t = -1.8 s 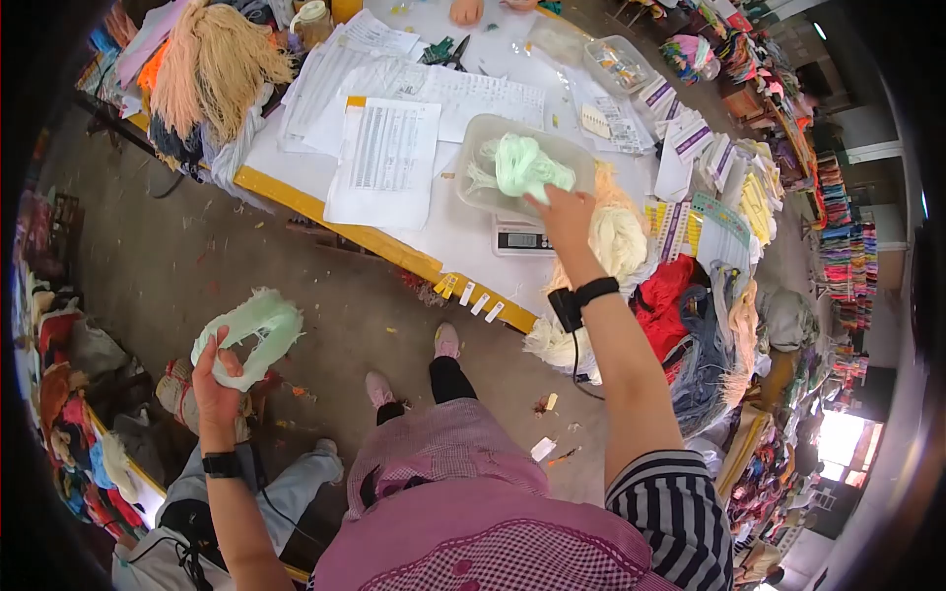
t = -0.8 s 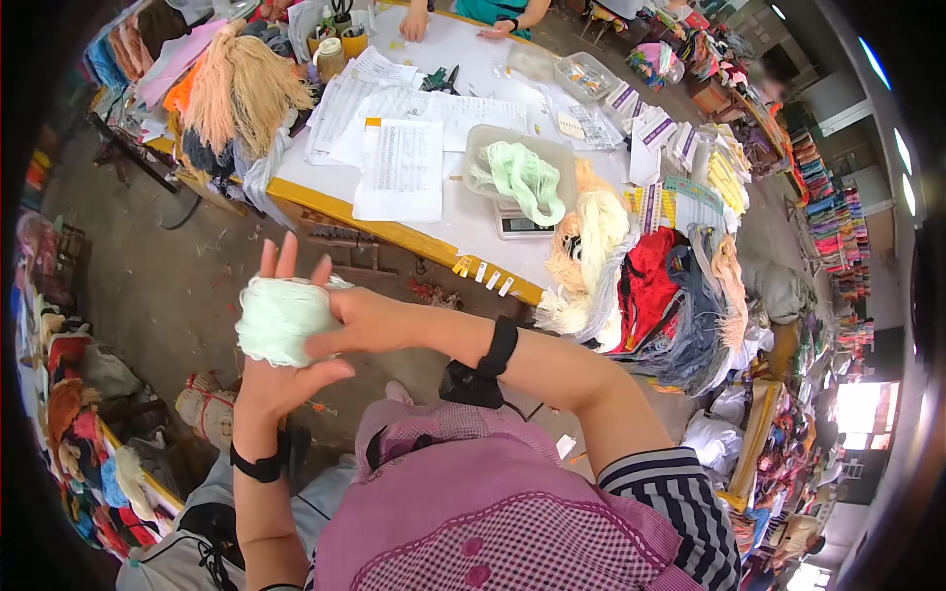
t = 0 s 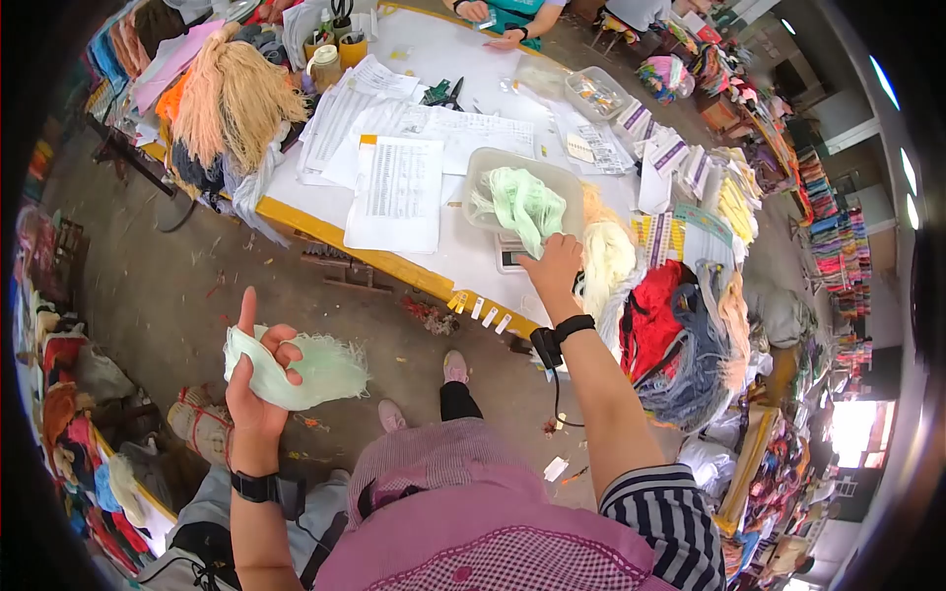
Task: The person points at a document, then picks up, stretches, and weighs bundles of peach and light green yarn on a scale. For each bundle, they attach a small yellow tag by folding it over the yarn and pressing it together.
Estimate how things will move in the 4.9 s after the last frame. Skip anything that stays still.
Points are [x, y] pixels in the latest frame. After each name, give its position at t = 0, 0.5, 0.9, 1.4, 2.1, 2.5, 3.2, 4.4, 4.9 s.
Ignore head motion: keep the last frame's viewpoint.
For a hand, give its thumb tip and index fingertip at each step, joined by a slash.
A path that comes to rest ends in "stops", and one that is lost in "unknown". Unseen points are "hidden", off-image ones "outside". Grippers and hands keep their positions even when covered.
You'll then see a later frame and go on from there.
light green yarn bundle: [525, 204] [496, 204] [461, 201] [470, 197] [493, 183] [560, 144] [654, 78] [517, 208] [517, 208]
light green yarn bundle: [293, 371] [304, 295] [369, 254] [381, 236] [336, 264] [286, 326] [235, 404] [293, 351] [283, 343]
left hand: [243, 352]/[246, 293] [304, 264]/[316, 267] [404, 232]/[409, 240] [420, 227]/[421, 227] [313, 235]/[321, 239] [217, 316]/[223, 321] [185, 390]/[189, 389] [243, 335]/[247, 351] [225, 342]/[240, 338]
right hand: [523, 257]/[547, 245] [474, 240]/[473, 238] [427, 238]/[416, 236] [435, 232]/[427, 231] [533, 147]/[529, 150] [659, 61]/[665, 74] outside [534, 279]/[540, 254] [494, 282]/[510, 272]

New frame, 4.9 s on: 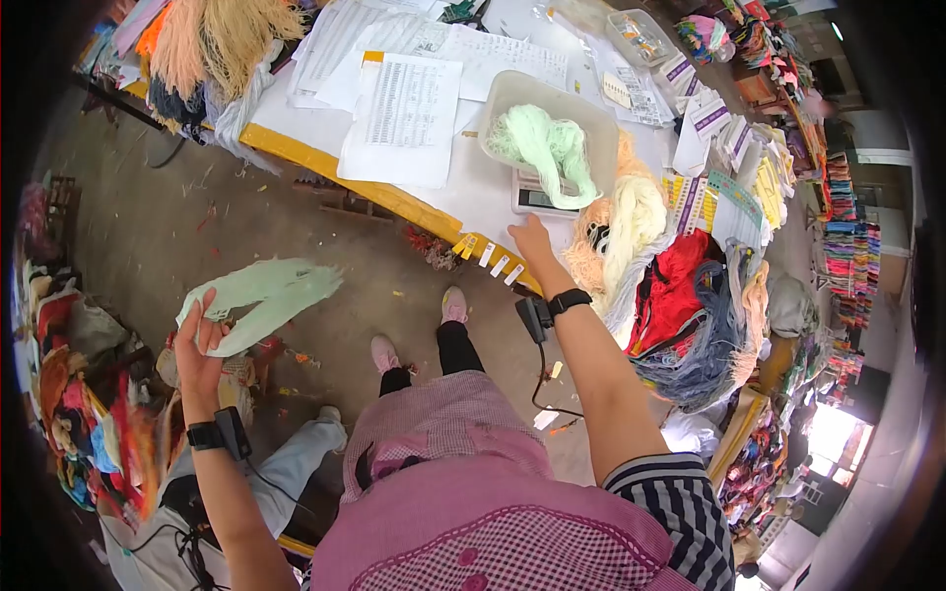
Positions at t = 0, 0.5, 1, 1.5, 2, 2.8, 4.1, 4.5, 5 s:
light green yarn bundle: [547, 151] [547, 151] [547, 151] [535, 131] [531, 108] [182, 396] [394, 361] [487, 376] [325, 360]
light green yarn bundle: [260, 298] [227, 327] [274, 307] [284, 284] [243, 301] [149, 409] [148, 383] [111, 416] [260, 404]
left hand: [195, 303]/[212, 296] [182, 351]/[209, 268] [184, 311]/[209, 242] [229, 268]/[241, 218] [176, 300]/[175, 243] [159, 390]/[181, 370] unknown
right hand: [509, 227]/[527, 216] [323, 284]/[321, 261] [409, 255]/[417, 229] [545, 180]/[559, 164] [567, 42]/[556, 49] [180, 408]/[181, 390] [454, 381]/[458, 366] [421, 390]/[432, 377] [313, 427]/[326, 411]

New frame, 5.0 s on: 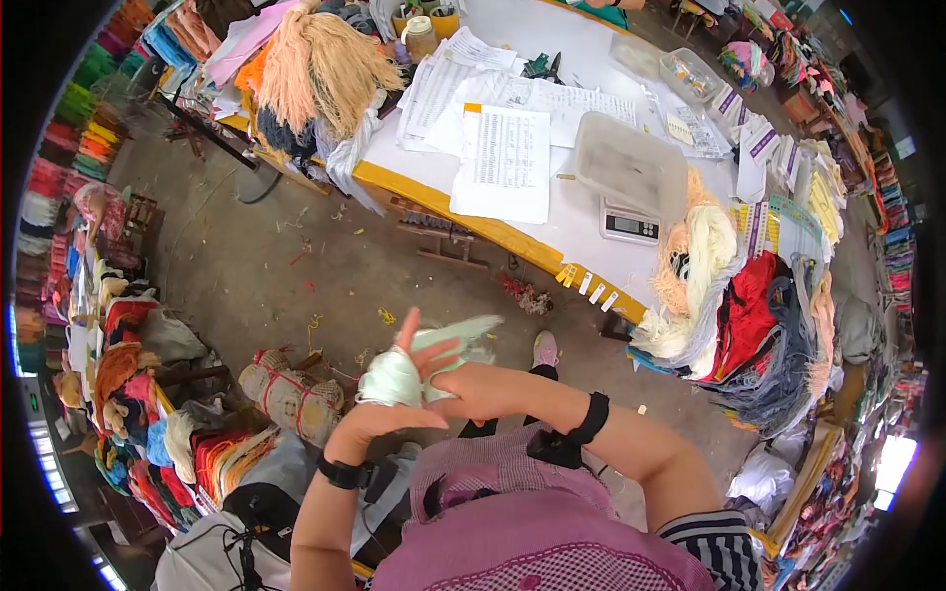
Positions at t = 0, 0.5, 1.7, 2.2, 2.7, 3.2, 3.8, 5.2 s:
light green yarn bundle: [455, 347] [503, 324] [547, 302] [530, 296] [517, 292] [384, 491] outside [827, 303]
light green yarn bundle: [390, 378] [439, 342] [478, 313] [461, 310] [426, 310] [342, 338] [294, 416] [376, 292]
small yellow tag: [569, 275] [569, 275] [569, 275] [569, 269] [479, 300] [437, 362] [412, 424] hidden
left hand: [442, 419]/[402, 304] [486, 362]/[474, 294] [506, 329]/[503, 329] [494, 320]/[487, 312] [488, 327]/[472, 257] [416, 382]/[422, 287] [401, 440]/[393, 405] [244, 233]/[274, 214]
right hand: [435, 410]/[445, 402] [493, 363]/[498, 348] [577, 300]/[576, 305] [571, 279]/[565, 283] [511, 317]/[512, 321] [459, 383]/[455, 351] [424, 433]/[414, 423] [841, 278]/[846, 276]

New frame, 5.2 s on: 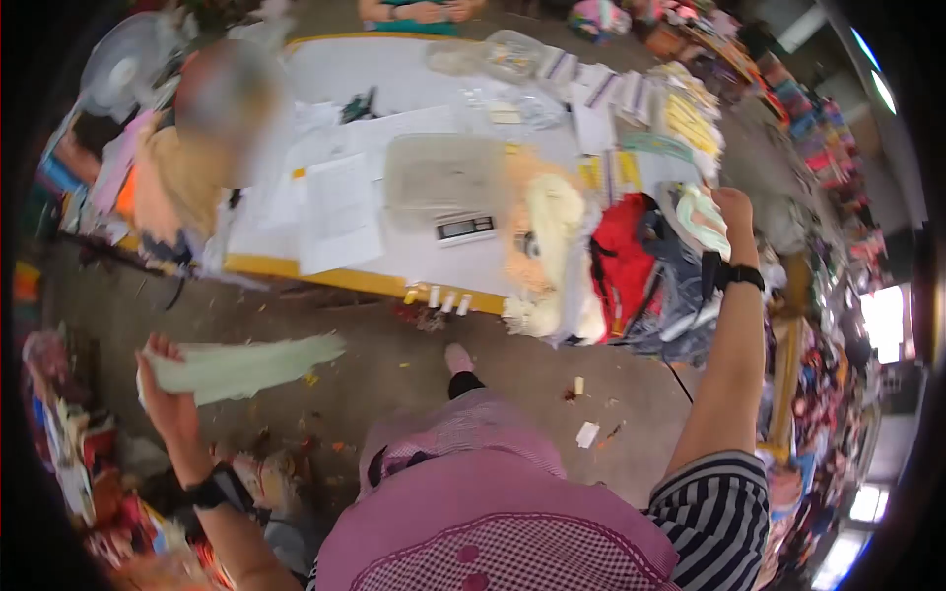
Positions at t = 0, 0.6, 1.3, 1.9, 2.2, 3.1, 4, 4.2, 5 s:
light green yarn bundle: [702, 219] [696, 272] [696, 272] [696, 272] [696, 272] [696, 272] [696, 272] [696, 272] hidden
light green yarn bundle: [236, 368] [196, 411] [190, 432] [187, 457] [201, 457] [214, 375] [286, 491] [238, 468] [262, 385]
light green yarn bundle: hidden hidden hidden hidden hidden [283, 149] [677, 165] [665, 62] [463, 93]
left hand: [138, 354]/[153, 334] [120, 424]/[165, 330] [191, 423]/[187, 403] [149, 426]/[161, 416] [188, 444]/[199, 428] [186, 430]/[190, 447] [197, 460]/[206, 468] [220, 449]/[216, 454] [221, 399]/[226, 408]
right hand: [713, 188]/[720, 183] [228, 406]/[216, 366] [205, 408]/[207, 405] [162, 428]/[175, 426] [158, 406]/[166, 406] outside outside outside outside

